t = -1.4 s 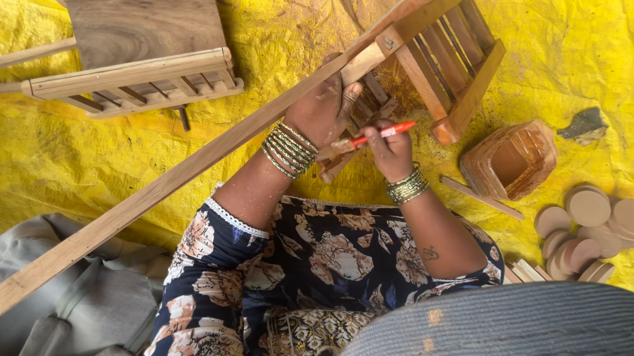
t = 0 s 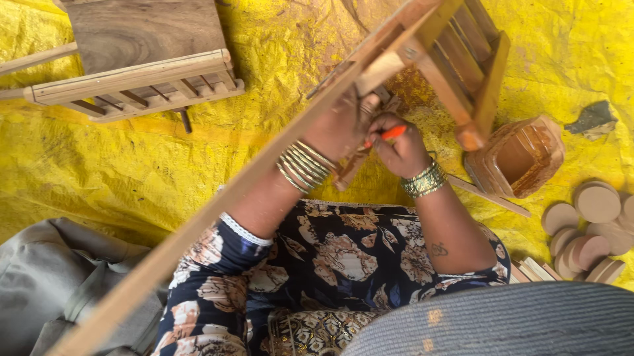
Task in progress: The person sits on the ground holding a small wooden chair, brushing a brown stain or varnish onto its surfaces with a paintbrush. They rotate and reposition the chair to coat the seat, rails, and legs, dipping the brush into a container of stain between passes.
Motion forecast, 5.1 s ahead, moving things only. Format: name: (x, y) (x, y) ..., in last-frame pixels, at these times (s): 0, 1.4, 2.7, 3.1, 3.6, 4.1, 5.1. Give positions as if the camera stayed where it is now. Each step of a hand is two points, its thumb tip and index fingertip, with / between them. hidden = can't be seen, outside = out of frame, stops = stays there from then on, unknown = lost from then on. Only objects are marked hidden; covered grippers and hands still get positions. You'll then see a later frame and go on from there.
stained wooden toy cart with slatted sides and long shafts: (406, 67) (423, 88) (417, 80) (418, 86) (421, 90) (417, 89) (415, 89)
orange-handled paintbrush: (376, 139) (439, 111) (408, 120) (394, 128) (411, 117) (425, 109) (401, 119)
left hand: (375, 97)/(350, 64) (399, 118)/(382, 77) (387, 121)/(359, 74) (387, 127)/(360, 82) (391, 131)/(370, 79) (389, 129)/(363, 79) (386, 131)/(360, 82)
right hand: (375, 136)/(375, 134) (424, 101)/(424, 92) (417, 110)/(411, 109) (383, 129)/(379, 119) (396, 110)/(394, 108) (412, 105)/(407, 100) (391, 114)/(394, 115)

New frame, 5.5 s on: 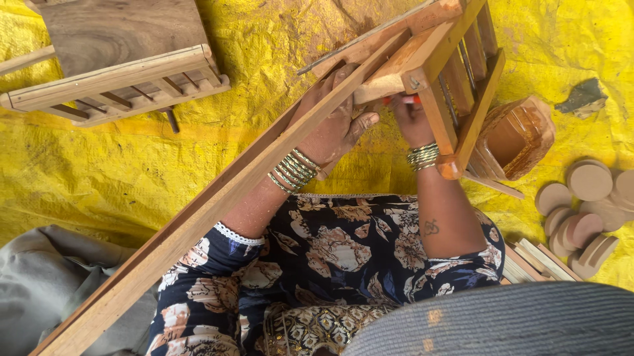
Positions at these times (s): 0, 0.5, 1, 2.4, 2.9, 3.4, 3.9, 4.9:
stained wooden toy cart with slatted sides and long shafts: (402, 74) (403, 76) (413, 83) (415, 100) (413, 97) (411, 91) (412, 94) (417, 99)
left hand: (376, 121)/(344, 72) (375, 122)/(343, 75) (387, 130)/(366, 73) (401, 138)/(392, 88) (398, 136)/(388, 87) (397, 130)/(387, 82) (396, 133)/(387, 85) (402, 136)/(393, 89)

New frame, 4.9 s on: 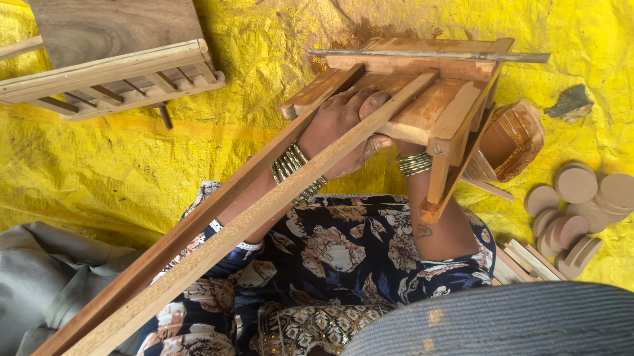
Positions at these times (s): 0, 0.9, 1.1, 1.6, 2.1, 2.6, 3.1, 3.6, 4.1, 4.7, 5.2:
stained wooden toy cart with slatted sides and long shafts: (406, 105) (406, 106) (405, 106) (405, 105) (405, 105) (399, 101) (399, 108) (391, 90) (395, 89) stops
left hand: (391, 141)/(383, 94) (391, 143)/(383, 98) (389, 142)/(383, 93) (390, 142)/(383, 95) (388, 138)/(382, 94) (386, 139)/(378, 92) (381, 144)/(379, 94) (374, 124)/(363, 73) (381, 128)/(363, 81) (392, 135)/(378, 87) (387, 127)/(368, 82)

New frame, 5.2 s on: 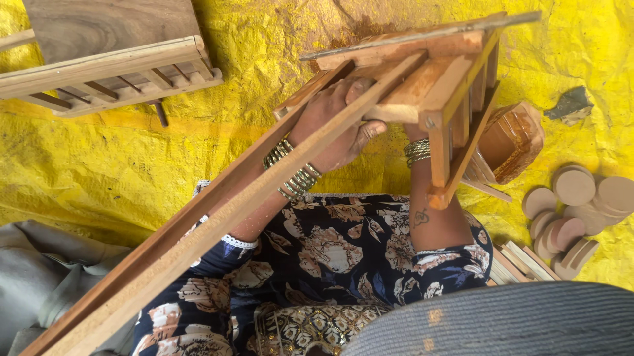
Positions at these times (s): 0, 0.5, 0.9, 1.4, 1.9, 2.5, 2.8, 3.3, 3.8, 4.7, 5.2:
stained wooden toy cart with slatted sides and long shafts: (398, 91) (385, 57) (374, 54) (366, 60) (365, 56) (364, 53) (355, 47) (313, 37) (305, 31) (308, 37) (303, 28)
orange-handled paintbrush: hidden (372, 145) (403, 130) (430, 115) (426, 115) (421, 116) (429, 111) (413, 99) (429, 96) (406, 99) (428, 97)
left hand: (387, 126)/(367, 80) (351, 86)/(331, 55) (332, 83)/(321, 50) (336, 76)/(309, 42) (334, 71)/(312, 41) (333, 68)/(312, 44) (330, 58)/(307, 28) (286, 26)/(272, 36) (277, 22)/(266, 35) (282, 24)/(268, 23) (275, 15)/(265, 22)

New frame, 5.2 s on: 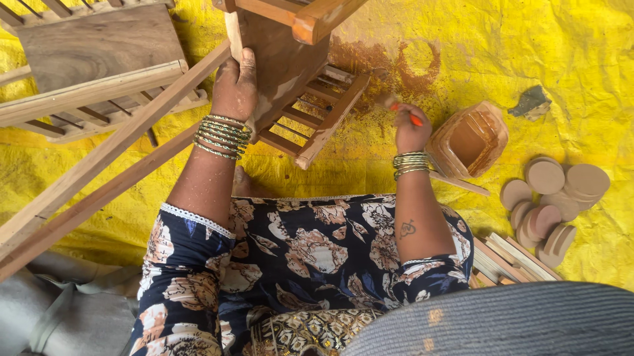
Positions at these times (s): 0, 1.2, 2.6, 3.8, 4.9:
stained wooden toy cart with slatted sides and long shafts: (277, 55) (267, 54) (269, 53) (268, 51) (284, 73)
orange-handled paintbrush: (400, 110) (506, 158) (478, 149) (490, 154) (380, 130)
left hand: (251, 45)/(244, 52) (227, 37)/(223, 48) (229, 44)/(226, 52) (231, 42)/(219, 39) (257, 63)/(242, 56)
right hand: (403, 103)/(398, 99) (517, 152)/(511, 152) (485, 138)/(481, 135) (497, 145)/(490, 143) (390, 123)/(380, 128)

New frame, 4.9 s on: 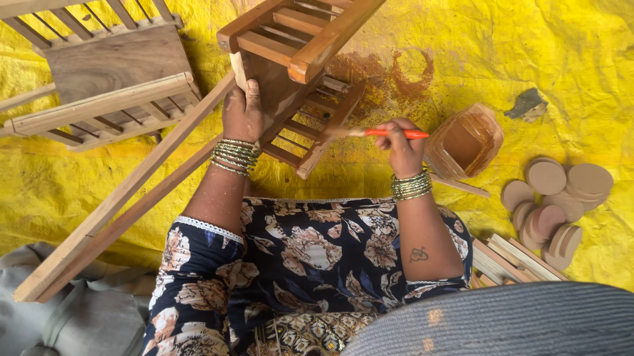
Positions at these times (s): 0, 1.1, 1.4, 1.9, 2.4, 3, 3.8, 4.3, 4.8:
stained wooden toy cart with slatted sides and long shafts: (281, 81) (278, 80) (276, 79) (276, 78) (276, 78) (305, 78) (324, 83) (350, 83) (369, 125)
orange-handled paintbrush: (376, 133) (360, 142) (376, 141) (359, 150) (354, 149) (383, 118) (408, 119) hidden hidden
left hand: (255, 72)/(242, 68) (256, 69)/(244, 70) (253, 67)/(240, 66) (254, 66)/(243, 66) (256, 66)/(246, 71) (281, 81)/(265, 79) (296, 95)/(274, 72) (335, 114)/(325, 84) (366, 150)/(368, 122)
right hand: (386, 126)/(377, 131) (371, 138)/(362, 141) (384, 135)/(376, 139) (372, 145)/(366, 149) (369, 142)/(362, 144) (381, 110)/(377, 108) (396, 100)/(393, 97) (382, 68)/(388, 55) (382, 76)/(395, 59)

